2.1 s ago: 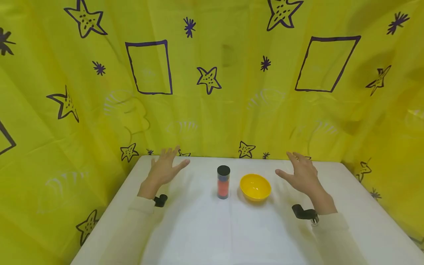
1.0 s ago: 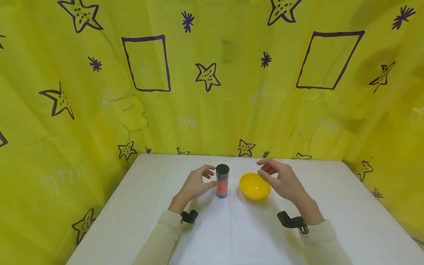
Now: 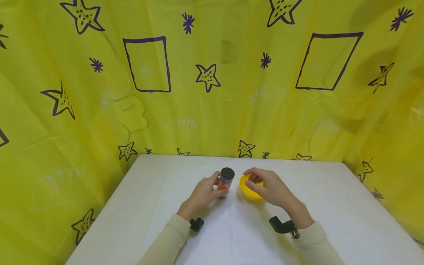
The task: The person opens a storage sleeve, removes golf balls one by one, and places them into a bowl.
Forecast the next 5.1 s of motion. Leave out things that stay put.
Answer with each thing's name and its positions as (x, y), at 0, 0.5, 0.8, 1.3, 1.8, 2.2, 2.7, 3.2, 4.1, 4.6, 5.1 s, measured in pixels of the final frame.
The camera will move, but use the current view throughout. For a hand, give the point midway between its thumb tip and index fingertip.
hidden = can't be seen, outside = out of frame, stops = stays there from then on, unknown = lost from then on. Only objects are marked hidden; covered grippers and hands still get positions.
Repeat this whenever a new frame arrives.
clear plastic tube: (225, 185) (229, 188) (229, 188) (228, 187) (226, 186) (225, 187) (226, 188) (225, 190) (224, 193) (223, 194) (217, 187)
black round cap: (227, 174) (235, 182) (237, 183) (239, 182) (240, 183) (241, 183) (243, 184) (243, 187) (241, 189) (241, 189) (251, 178)
blue golf ball: (226, 181) (231, 187) (232, 187) (232, 185) (232, 185) (233, 185) (235, 187) (235, 190) (233, 191) (233, 192) (226, 186)
orange golf ball: (224, 186) (226, 190) (227, 190) (225, 188) (224, 186) (224, 187) (225, 189) (224, 191) (223, 193) (222, 194) (215, 187)
orange golf ball: (222, 191) (222, 191) (222, 192) (219, 190) (217, 188) (216, 188) (218, 190) (217, 191) (215, 193) (215, 194) (208, 188)
left hand: (229, 184) (235, 190) (236, 190) (235, 190) (232, 191) (232, 191) (233, 192) (232, 196) (231, 198) (230, 199) (223, 192)
right hand: (248, 181) (240, 184) (240, 186) (242, 186) (242, 186) (242, 186) (244, 187) (243, 190) (242, 192) (242, 192) (254, 181)

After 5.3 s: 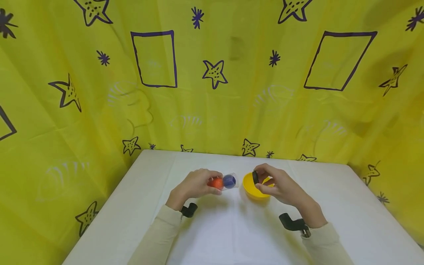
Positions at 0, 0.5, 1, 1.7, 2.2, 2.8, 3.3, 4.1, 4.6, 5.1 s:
clear plastic tube: (220, 183) (218, 178) (217, 176) (215, 170) (215, 171) (215, 171) (216, 172) (221, 175) stops
black round cap: (256, 178) (254, 180) (248, 187) (235, 201) (232, 204) (236, 210) stops
blue golf ball: (229, 181) (227, 177) (227, 175) (224, 169) (225, 170) (224, 170) (225, 171) (230, 175) (232, 178) (233, 178)
orange golf ball: (217, 183) (215, 179) (215, 176) (213, 170) (213, 171) (212, 172) (212, 172) (217, 174) stops
orange golf ball: (211, 183) (207, 179) (206, 177) (205, 172) (205, 173) (204, 173) (204, 173) (208, 174) stops
left hand: (225, 187) (223, 183) (223, 180) (221, 173) (221, 174) (220, 174) (221, 175) (225, 178) stops
right hand: (258, 182) (256, 184) (251, 190) (239, 203) (235, 207) (240, 212) (240, 216) (243, 184) stops

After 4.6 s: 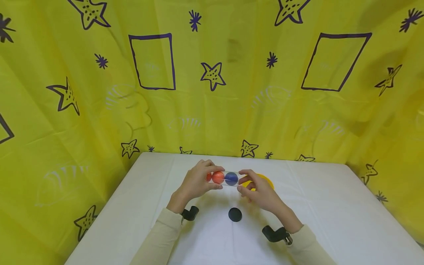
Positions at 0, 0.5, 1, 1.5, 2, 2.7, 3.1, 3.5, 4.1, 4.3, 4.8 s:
blue golf ball: (231, 179) (232, 180) (241, 180) (242, 180) (242, 179) (247, 176) (252, 174) (256, 174) (260, 176) (260, 178) (260, 182)
orange golf ball: (218, 177) (219, 178) (227, 178) stops
right hand: (241, 182) (241, 183) (242, 182) (243, 182) (244, 181) (251, 178) (256, 176) (260, 175) (264, 177) (263, 179) (264, 183)

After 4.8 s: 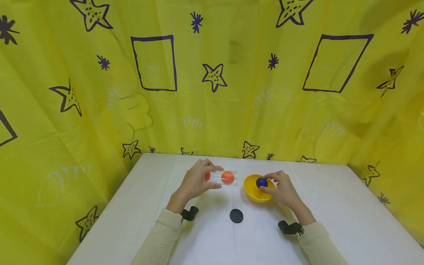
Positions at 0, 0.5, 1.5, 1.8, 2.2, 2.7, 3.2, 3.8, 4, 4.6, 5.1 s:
blue golf ball: (262, 183) (261, 186) (255, 192) stops
orange golf ball: (227, 177) (228, 177) (228, 178) (228, 177) (230, 179) (231, 179) (237, 181) (239, 181) (240, 182) (244, 181) (245, 181)
orange golf ball: (207, 176) (208, 177) (208, 176) (208, 176) (209, 177) (210, 177) (212, 178) (226, 179) (227, 180) (230, 179) (230, 178)
right hand: (265, 184) (264, 187) (268, 177) (263, 174) (250, 179) (243, 183) (242, 184) (244, 185) stops

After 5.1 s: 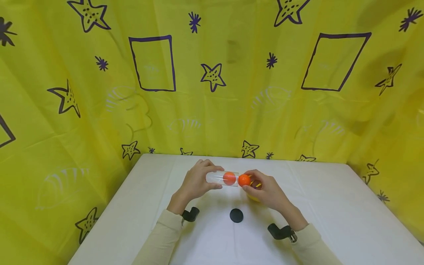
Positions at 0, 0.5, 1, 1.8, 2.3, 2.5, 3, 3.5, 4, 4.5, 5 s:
orange golf ball: (244, 180) (255, 174) (261, 174) (264, 178) (264, 180) (264, 181) (264, 184) (261, 186) stops
orange golf ball: (229, 178) (229, 178) (229, 179) (229, 179) (230, 179) (230, 179) (229, 179) (229, 179) (230, 179) (232, 180) (237, 182)
right hand: (246, 183) (258, 176) (264, 176) (267, 179) (267, 181) (267, 183) (267, 185) (269, 184) (266, 178) (248, 183) (244, 185)

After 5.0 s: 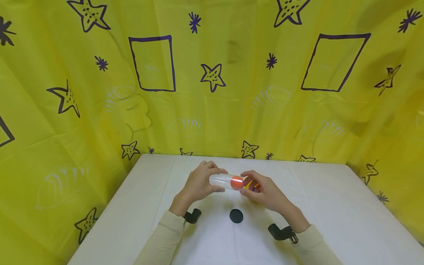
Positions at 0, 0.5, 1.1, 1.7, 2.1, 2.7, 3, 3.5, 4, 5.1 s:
orange golf ball: (237, 183) (239, 183) (241, 182) (246, 183) (254, 178) (263, 176) (266, 176) (269, 179) (269, 182) (267, 190)
right hand: (243, 185) (244, 186) (245, 185) (247, 185) (255, 181) (264, 178) (268, 179) (271, 180) (271, 184) (269, 191)

